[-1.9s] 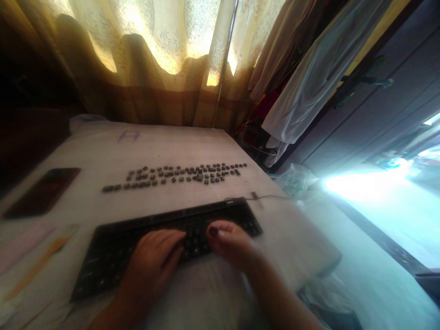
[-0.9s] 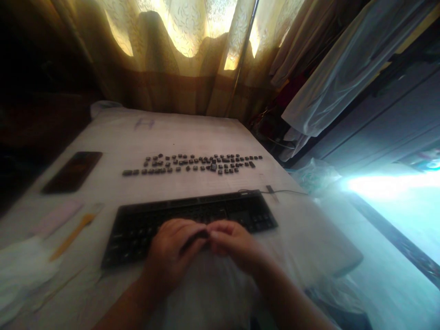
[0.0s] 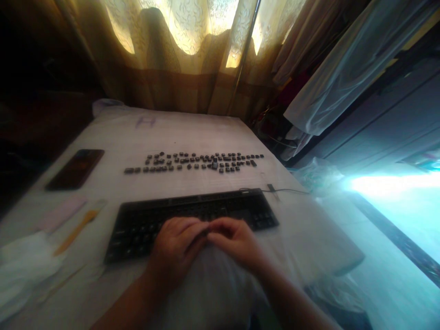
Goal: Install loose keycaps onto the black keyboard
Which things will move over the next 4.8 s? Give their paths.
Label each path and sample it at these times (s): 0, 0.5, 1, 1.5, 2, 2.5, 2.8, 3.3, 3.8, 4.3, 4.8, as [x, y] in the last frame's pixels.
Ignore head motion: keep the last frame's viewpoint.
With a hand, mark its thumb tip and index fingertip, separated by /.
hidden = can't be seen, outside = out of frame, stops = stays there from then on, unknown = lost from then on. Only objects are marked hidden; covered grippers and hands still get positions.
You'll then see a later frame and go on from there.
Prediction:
small black keycap: [208, 230] [209, 230] [223, 212] [222, 213] [220, 215] hidden hidden hidden [218, 216] [221, 216] [228, 214]
left hand: [204, 235]/[208, 225] [203, 237]/[212, 223] [199, 230]/[201, 207] [186, 221]/[190, 204] [189, 222]/[192, 206] [191, 223]/[194, 207] [199, 230]/[206, 220] [206, 236]/[213, 227] [208, 237]/[215, 226] [215, 235]/[218, 219] [210, 232]/[214, 221]
right hand: [205, 237]/[204, 233] [209, 236]/[206, 226] [225, 216]/[218, 213] [225, 216]/[221, 214] [223, 219]/[220, 219] [221, 216]/[224, 218] [222, 217]/[222, 217] [222, 217]/[223, 220] [221, 218]/[216, 218] [228, 220]/[218, 216] [234, 218]/[224, 212]

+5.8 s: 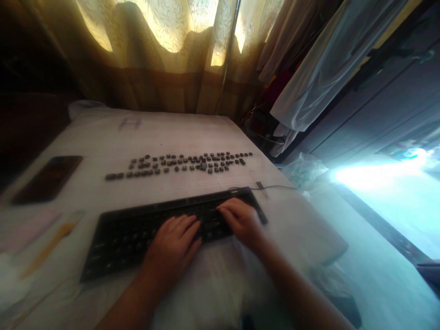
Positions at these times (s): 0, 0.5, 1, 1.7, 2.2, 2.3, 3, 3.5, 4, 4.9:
small black keycap: [219, 210] [203, 233] [197, 229] [198, 232] [201, 235] [204, 231] [215, 225] [212, 229] [214, 217] [208, 218]
left hand: [196, 239]/[200, 224] [201, 240]/[201, 230] [197, 234]/[192, 227] [200, 237]/[197, 233] [201, 241]/[201, 235] [202, 242]/[200, 235] [199, 241]/[198, 235] [196, 240]/[197, 236] [193, 238]/[196, 234] [203, 243]/[205, 222]
right hand: [223, 209]/[217, 214] [206, 233]/[198, 233] [203, 237]/[197, 225] [203, 237]/[198, 229] [205, 239]/[198, 233] [206, 236]/[203, 230] [218, 232]/[211, 225] [213, 233]/[210, 224] [215, 223]/[212, 217] [213, 220]/[208, 219]

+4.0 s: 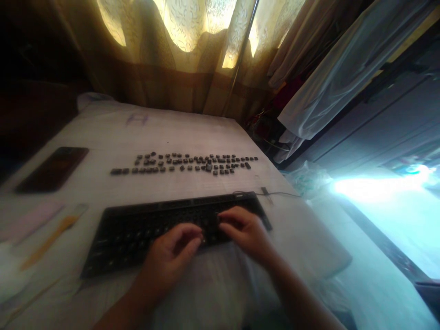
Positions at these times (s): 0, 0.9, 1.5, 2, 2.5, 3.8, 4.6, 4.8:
left hand: [199, 240]/[201, 236] [207, 245]/[209, 224] [209, 243]/[211, 222] [203, 237]/[201, 221] [199, 239]/[200, 227] [173, 250]/[183, 234] stops
right hand: [221, 226]/[218, 219] [217, 223]/[212, 221] [218, 220]/[216, 222] [221, 215]/[217, 216] [226, 221]/[219, 216] [255, 203]/[246, 204] [261, 204]/[250, 204] [261, 204]/[251, 206]

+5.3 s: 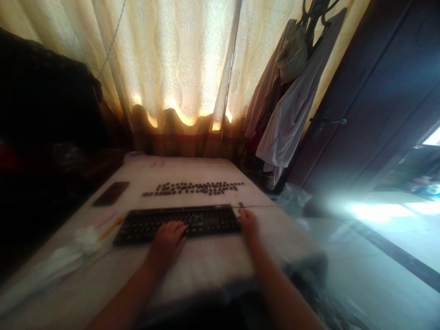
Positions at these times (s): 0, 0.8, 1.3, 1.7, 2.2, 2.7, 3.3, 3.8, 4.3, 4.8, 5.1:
small black keycap: [210, 193] [210, 193] [210, 193] [210, 193] [210, 193] [213, 196] [212, 196] [213, 197] [215, 205] [202, 217] [199, 216]
left hand: [182, 236]/[187, 227] [193, 225]/[198, 222] [194, 221]/[200, 221] [193, 220]/[199, 222] [194, 220]/[200, 222] [195, 219]/[199, 222] [192, 218]/[199, 223] [193, 220]/[199, 223] [194, 218]/[200, 217] stops
right hand: [241, 210]/[237, 213] [238, 184]/[234, 187] [227, 173]/[224, 177] [215, 191]/[213, 191] [211, 195]/[211, 196] [213, 197]/[212, 197] [213, 197]/[211, 194] [214, 198]/[211, 198] [217, 209]/[213, 206] [206, 223]/[201, 216] [201, 220]/[201, 217]

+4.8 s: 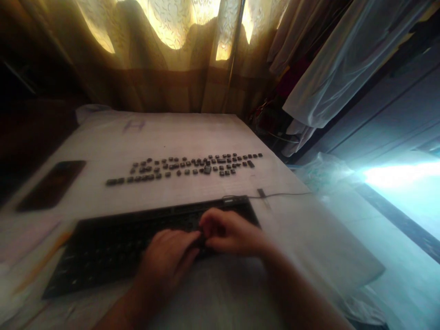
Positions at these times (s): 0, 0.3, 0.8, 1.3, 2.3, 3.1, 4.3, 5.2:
small black keycap: [202, 237] [196, 238] [193, 239] [194, 238] [236, 219] [233, 216] [233, 221] hidden
left hand: [194, 249]/[199, 238] [190, 245]/[194, 236] [186, 244]/[191, 236] [188, 247]/[191, 238] [195, 252]/[199, 249] [194, 253]/[198, 250] [195, 254]/[199, 249] [189, 252]/[198, 251]
right hand: [209, 246]/[200, 234] [200, 244]/[200, 238] [198, 246]/[193, 237] [198, 245]/[195, 241] [241, 223]/[237, 221] [237, 219]/[233, 221] [237, 222]/[231, 223] [237, 198]/[234, 201]

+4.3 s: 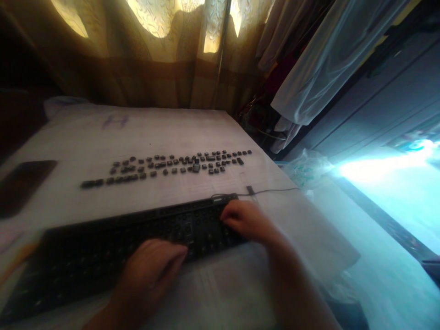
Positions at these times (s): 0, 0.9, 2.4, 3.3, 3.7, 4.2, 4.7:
small black keycap: [211, 171] [211, 171] [215, 174] [230, 219] stops
right hand: [227, 220]/[220, 223] [227, 196]/[224, 199] [216, 180]/[215, 177] [235, 225]/[229, 220] [236, 224]/[230, 221] [235, 223]/[228, 221] [232, 223]/[226, 221]

